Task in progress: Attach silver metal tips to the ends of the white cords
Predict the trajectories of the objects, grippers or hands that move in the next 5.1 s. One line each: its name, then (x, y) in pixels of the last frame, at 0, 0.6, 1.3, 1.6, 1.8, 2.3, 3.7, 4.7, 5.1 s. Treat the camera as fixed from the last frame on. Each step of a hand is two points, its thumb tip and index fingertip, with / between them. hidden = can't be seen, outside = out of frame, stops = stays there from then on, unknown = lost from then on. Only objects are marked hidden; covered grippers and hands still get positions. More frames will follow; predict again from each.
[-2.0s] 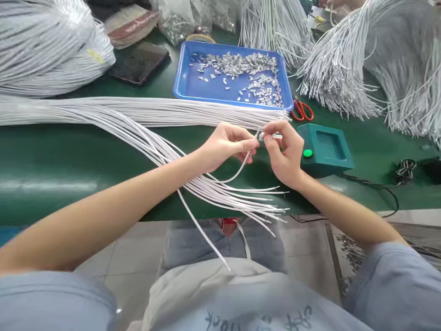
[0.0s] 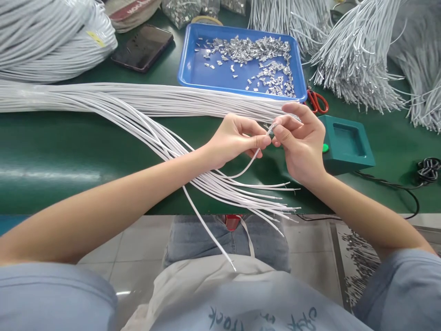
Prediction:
left hand: (286, 144)/(267, 144) (285, 136)/(270, 143) (288, 138)/(268, 143) (291, 137)/(274, 145) (277, 138)/(270, 148) (269, 128)/(267, 138) (263, 137)/(265, 127) (266, 140)/(268, 129) (266, 139)/(268, 125)
right hand: (275, 127)/(276, 110) (281, 127)/(281, 113) (269, 131)/(277, 115) (272, 128)/(278, 118) (272, 128)/(285, 123) (276, 125)/(274, 112) (285, 135)/(286, 139) (288, 116)/(295, 133) (304, 105)/(302, 120)

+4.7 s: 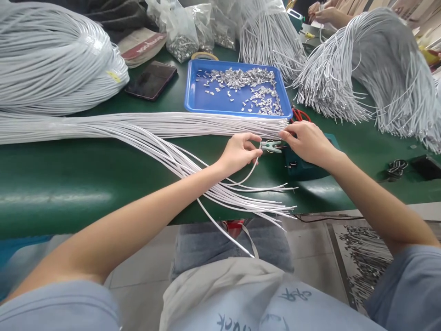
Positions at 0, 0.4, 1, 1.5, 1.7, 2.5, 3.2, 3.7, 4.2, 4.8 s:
white cord: (250, 172) (250, 171) (233, 190) hidden hidden hidden hidden hidden hidden hidden
white cord: hidden hidden hidden (210, 119) (223, 120) (251, 169) stops
left hand: (262, 152)/(263, 143) (262, 151)/(263, 140) (265, 171)/(256, 176) (220, 127)/(222, 130) (243, 129)/(240, 126) (270, 150)/(262, 151) (272, 153)/(264, 154) (274, 154)/(264, 155) (276, 156)/(265, 156) (275, 152)/(264, 153)
right hand: (278, 131)/(285, 145) (290, 122)/(290, 134) (244, 177)/(248, 187) (245, 192)/(242, 200) (244, 186)/(243, 194) (262, 146)/(259, 131) (266, 140)/(265, 142) (263, 143)/(266, 133) (264, 143)/(271, 140) (263, 141)/(271, 136)

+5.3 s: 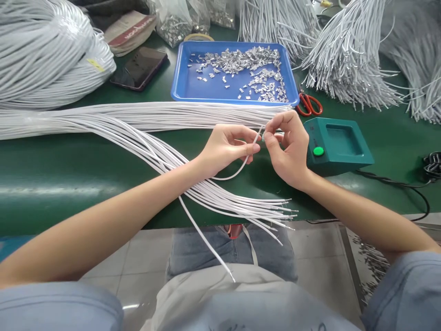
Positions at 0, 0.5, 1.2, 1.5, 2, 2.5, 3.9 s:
left hand: (269, 152)/(260, 144) (269, 150)/(262, 149) (267, 151)/(262, 151) (271, 152)/(263, 152) (271, 151)/(262, 151) (273, 153)/(257, 151) (268, 143)/(258, 150)
right hand: (264, 132)/(265, 131) (261, 129)/(266, 126) (257, 134)/(269, 126) (260, 134)/(269, 127) (256, 135)/(264, 123) (260, 138)/(264, 128) (259, 138)/(250, 130)

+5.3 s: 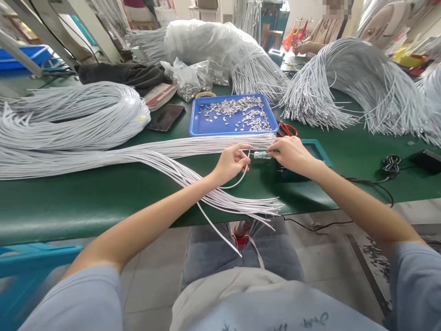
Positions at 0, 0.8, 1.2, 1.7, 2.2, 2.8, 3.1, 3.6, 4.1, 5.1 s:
white cord: (242, 177) (246, 176) (246, 177) (260, 166) (253, 194) hidden hidden hidden hidden hidden
white cord: hidden hidden hidden hidden hidden (214, 146) (214, 144) (239, 189) (241, 178) (240, 177)
left hand: (251, 160)/(254, 150) (258, 162)/(258, 152) (257, 163)/(258, 154) (262, 169)/(265, 162) (265, 184)/(253, 189) (218, 152)/(221, 156) (217, 143)/(218, 142) (271, 169)/(262, 178) (252, 160)/(251, 165) (255, 164)/(249, 165)
right hand: (270, 152)/(268, 155) (270, 157)/(274, 160) (269, 149)/(273, 156) (280, 132)/(269, 134) (240, 185)/(237, 190) (238, 189)/(232, 194) (239, 188)/(231, 193) (245, 163)/(241, 162) (247, 158)/(246, 147) (251, 153)/(251, 149)

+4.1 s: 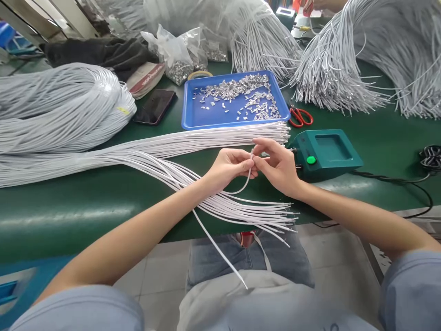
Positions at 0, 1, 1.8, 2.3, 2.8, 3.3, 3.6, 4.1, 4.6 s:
left hand: (260, 162)/(258, 166) (263, 168)/(255, 166) (265, 166)/(258, 166) (267, 170)/(257, 166) (258, 156)/(253, 158) (266, 165)/(257, 170) (266, 171)/(258, 170) (267, 167)/(261, 170) (266, 165)/(260, 172)
right hand: (252, 158)/(251, 143) (258, 152)/(258, 147) (261, 155)/(257, 149) (256, 156)/(257, 146) (259, 153)/(257, 141) (253, 158)/(252, 140) (252, 160)/(254, 141) (255, 157)/(255, 145) (261, 152)/(252, 147)

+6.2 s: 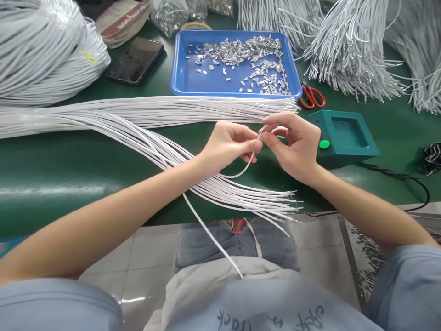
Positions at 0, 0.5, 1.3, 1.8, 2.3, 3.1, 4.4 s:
white cord: (247, 166) (229, 165) (236, 161) (234, 157) (247, 160) (249, 159) (238, 190)
left hand: (276, 147)/(261, 146) (254, 138)/(255, 143) (254, 137)/(255, 141) (247, 134)/(254, 139) (266, 140)/(273, 127) (268, 140)/(265, 129) (250, 124)/(243, 131)
right hand: (261, 133)/(260, 125) (260, 137)/(275, 133) (259, 129)/(253, 134) (254, 135)/(261, 144) (285, 138)/(286, 133) (282, 136)/(287, 139) (231, 186)/(226, 189)

